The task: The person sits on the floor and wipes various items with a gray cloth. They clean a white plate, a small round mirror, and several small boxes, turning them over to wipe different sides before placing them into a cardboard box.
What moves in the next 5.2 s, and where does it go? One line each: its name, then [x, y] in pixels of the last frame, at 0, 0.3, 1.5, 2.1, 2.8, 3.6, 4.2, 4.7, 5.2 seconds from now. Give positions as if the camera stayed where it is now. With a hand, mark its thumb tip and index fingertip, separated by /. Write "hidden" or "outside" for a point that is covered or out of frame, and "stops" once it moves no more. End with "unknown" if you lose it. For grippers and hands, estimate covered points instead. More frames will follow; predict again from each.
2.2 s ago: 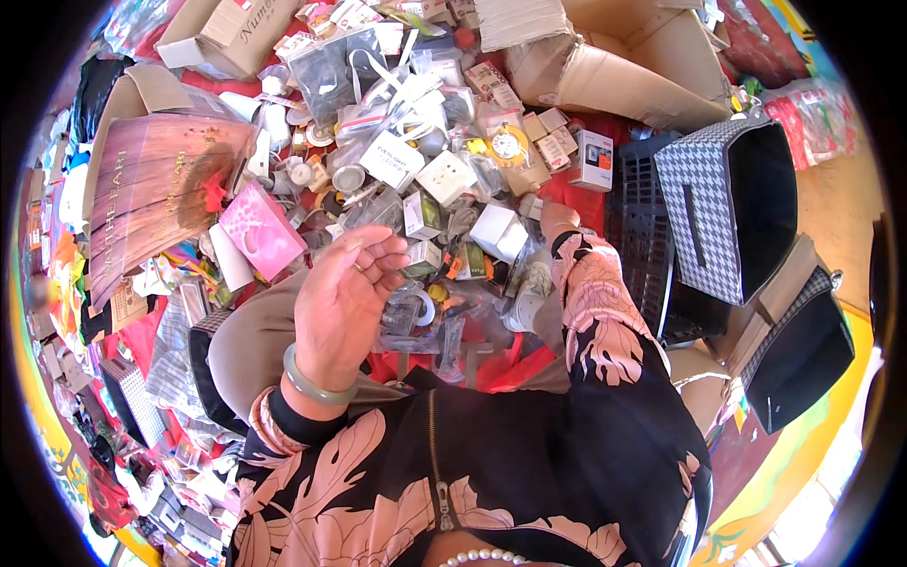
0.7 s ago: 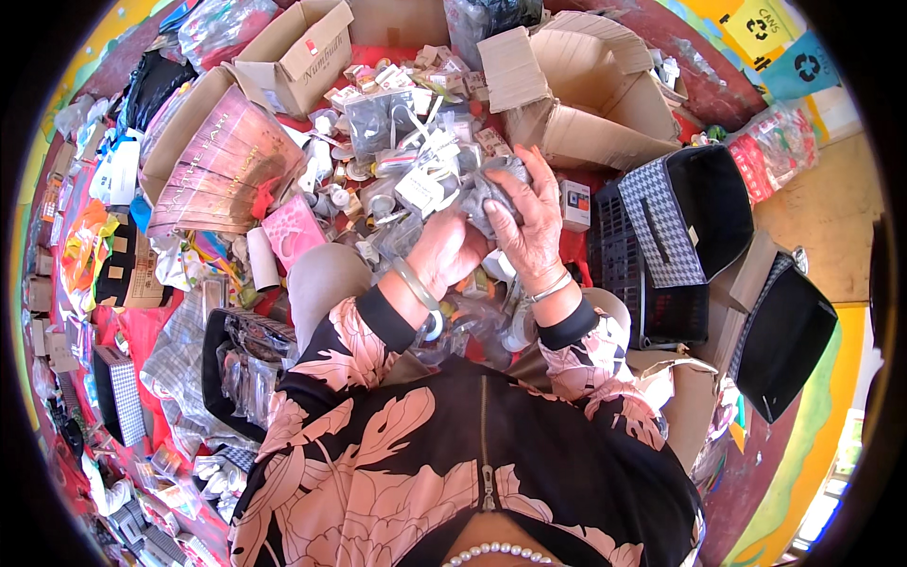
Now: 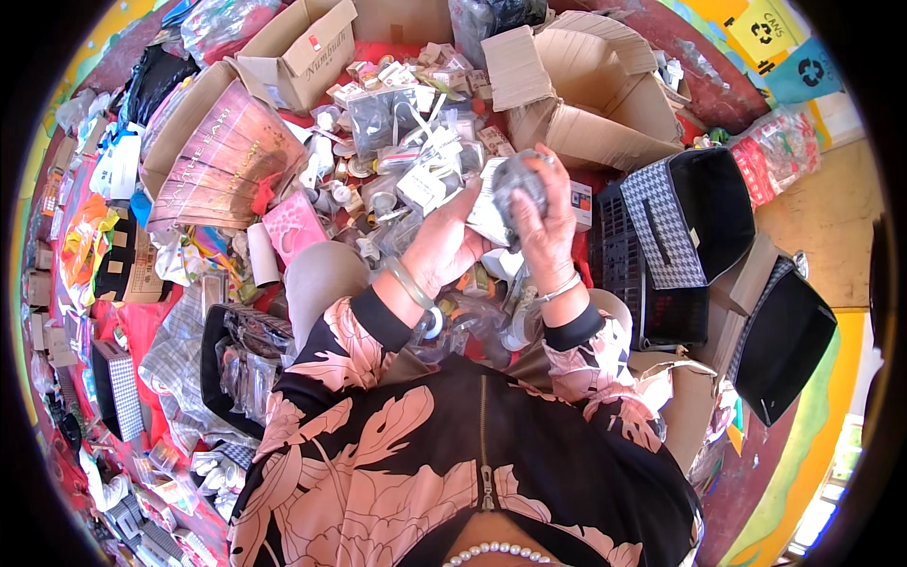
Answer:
gray cloth: [516, 187] [562, 185] [520, 202] [513, 255] [560, 193] [557, 213] [505, 234] [506, 225] [513, 221]
green and white light bulb box: [489, 210] [489, 188] [489, 224] [494, 246] [477, 200] [496, 214] [475, 226] [471, 216] [475, 215]
left hand: [471, 182]/[500, 181] [468, 178]/[481, 161] [463, 179]/[493, 180] [490, 213]/[500, 179] [438, 159]/[486, 167] [510, 255]/[492, 177] [512, 266]/[489, 180] [514, 256]/[479, 175] [504, 251]/[469, 177]
right hand: [516, 193]/[527, 165] [601, 169]/[577, 147] [512, 208]/[519, 169] [525, 196]/[505, 180] [551, 222]/[557, 159] [572, 200]/[548, 161] [528, 209]/[521, 171] [503, 222]/[508, 171] [507, 209]/[519, 166]

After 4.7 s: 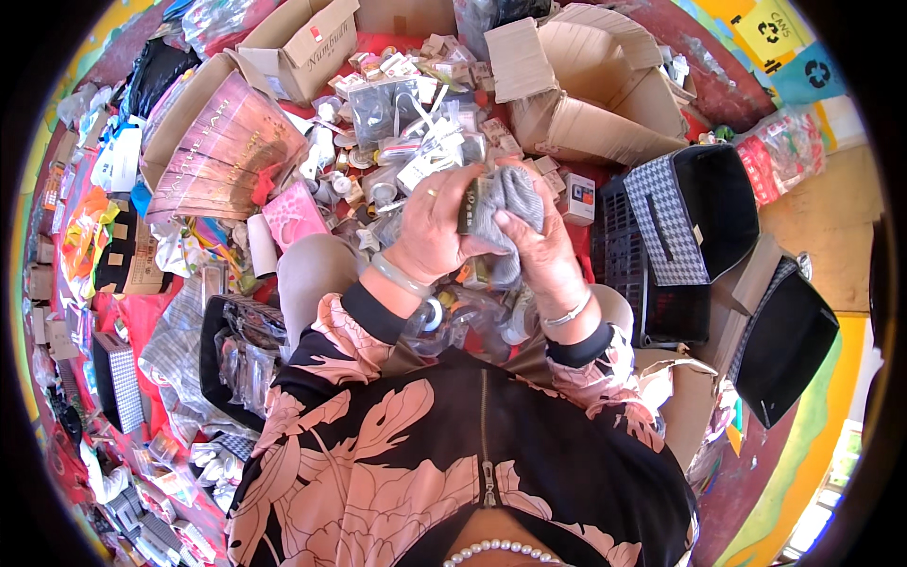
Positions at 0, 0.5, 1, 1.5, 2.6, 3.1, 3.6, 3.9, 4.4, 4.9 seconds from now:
gray cloth: [505, 217] [512, 213] [512, 203] [570, 194] [487, 215] [599, 198] [538, 222] [524, 263] [704, 236] [552, 315]
green and white light bulb box: [469, 207] [473, 206] [471, 203] [481, 206] hidden [479, 198] [447, 181] [529, 183] [720, 211] hidden
green and white light bulb box: hidden hidden hidden hidden hidden hidden hidden hidden [609, 323] [609, 287]
left hand: [512, 249]/[478, 166] [502, 244]/[467, 167] [419, 157]/[468, 167] [458, 174]/[497, 169] [459, 182]/[482, 176] [457, 169]/[506, 172] [414, 167]/[451, 152] [467, 178]/[472, 145] [471, 190]/[483, 187] [474, 203]/[485, 206]
right hand: [502, 214]/[508, 162] [506, 201]/[520, 157] [514, 212]/[537, 148] [587, 167]/[580, 151] [486, 211]/[497, 169] [620, 162]/[600, 142] [546, 185]/[549, 152] [539, 208]/[541, 187] [728, 217]/[721, 213] [577, 294]/[585, 299]

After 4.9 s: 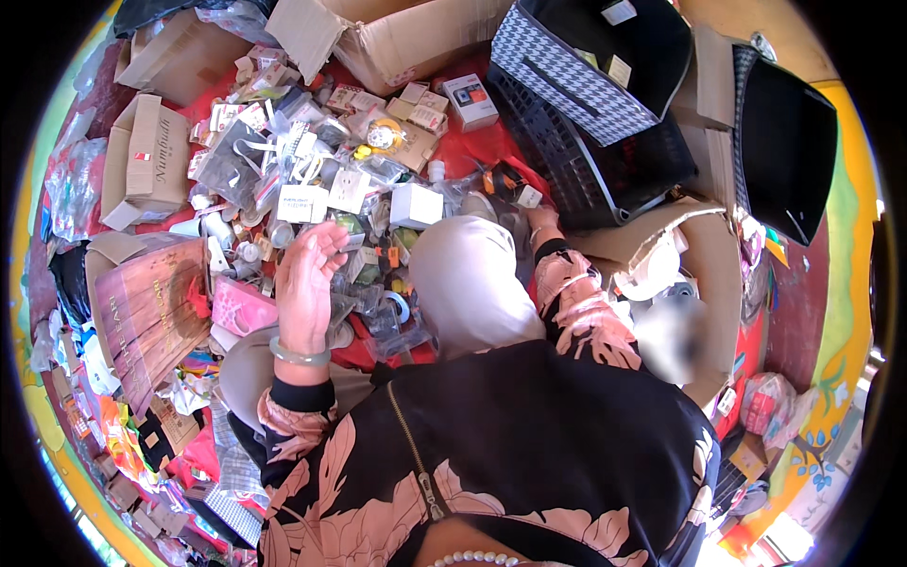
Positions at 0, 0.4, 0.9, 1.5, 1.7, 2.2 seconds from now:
gray cloth: [516, 230] [512, 225] [511, 208] [291, 222] [194, 264] [222, 233]
green and white light bulb box: [513, 216] [490, 184] [461, 145] [122, 317] [160, 278] [225, 292]
left hand: [306, 240]/[327, 225] [326, 242]/[344, 230] [335, 241]/[353, 227] [138, 266]/[153, 206] [183, 227]/[198, 190] [229, 220]/[236, 189]
right hand: [527, 195]/[540, 194] [517, 199]/[546, 197] [491, 170]/[481, 128] [234, 113]/[219, 141] [190, 251]/[168, 211] [210, 206]/[190, 187]

